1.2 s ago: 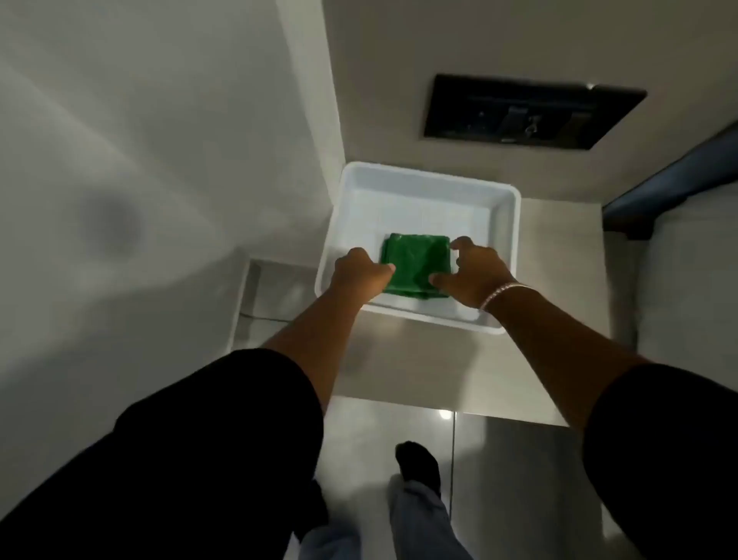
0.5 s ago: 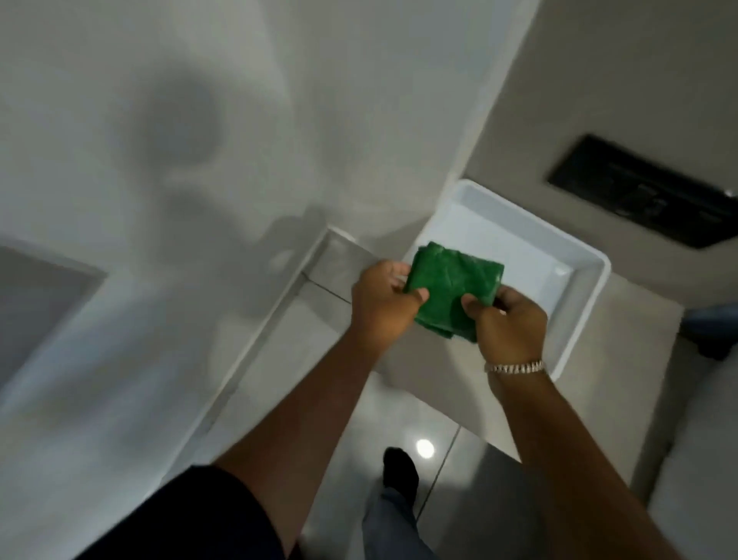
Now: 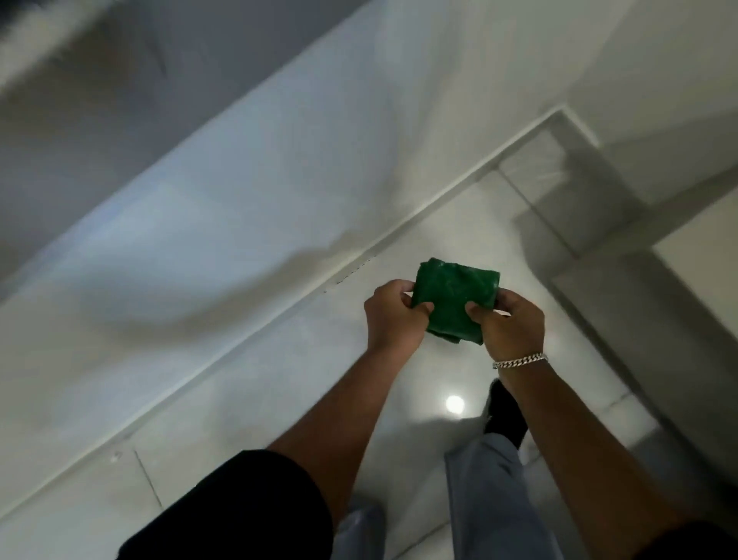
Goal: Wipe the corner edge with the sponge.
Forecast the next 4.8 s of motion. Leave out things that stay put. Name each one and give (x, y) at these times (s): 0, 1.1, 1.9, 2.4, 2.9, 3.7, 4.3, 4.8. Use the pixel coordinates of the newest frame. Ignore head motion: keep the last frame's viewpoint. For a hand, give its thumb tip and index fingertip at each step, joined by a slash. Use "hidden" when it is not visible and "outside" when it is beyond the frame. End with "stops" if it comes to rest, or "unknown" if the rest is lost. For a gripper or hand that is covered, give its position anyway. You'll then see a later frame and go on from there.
folded green sponge cloth: (455, 299) (387, 266) (345, 298) (335, 302) (379, 266) (389, 259) (391, 260) (302, 327)
left hand: (429, 304)/(423, 289) (321, 342)/(299, 320) (319, 348)/(296, 324) (312, 351)/(290, 328) (312, 351)/(289, 328) (312, 352)/(289, 329) (311, 351)/(289, 328) (292, 366)/(273, 345)
right hand: (465, 305)/(475, 291) (371, 278)/(387, 255) (326, 312)/(338, 289) (318, 315)/(333, 293) (362, 271)/(385, 257) (372, 265)/(392, 251) (375, 263)/(398, 245) (295, 345)/(296, 314)

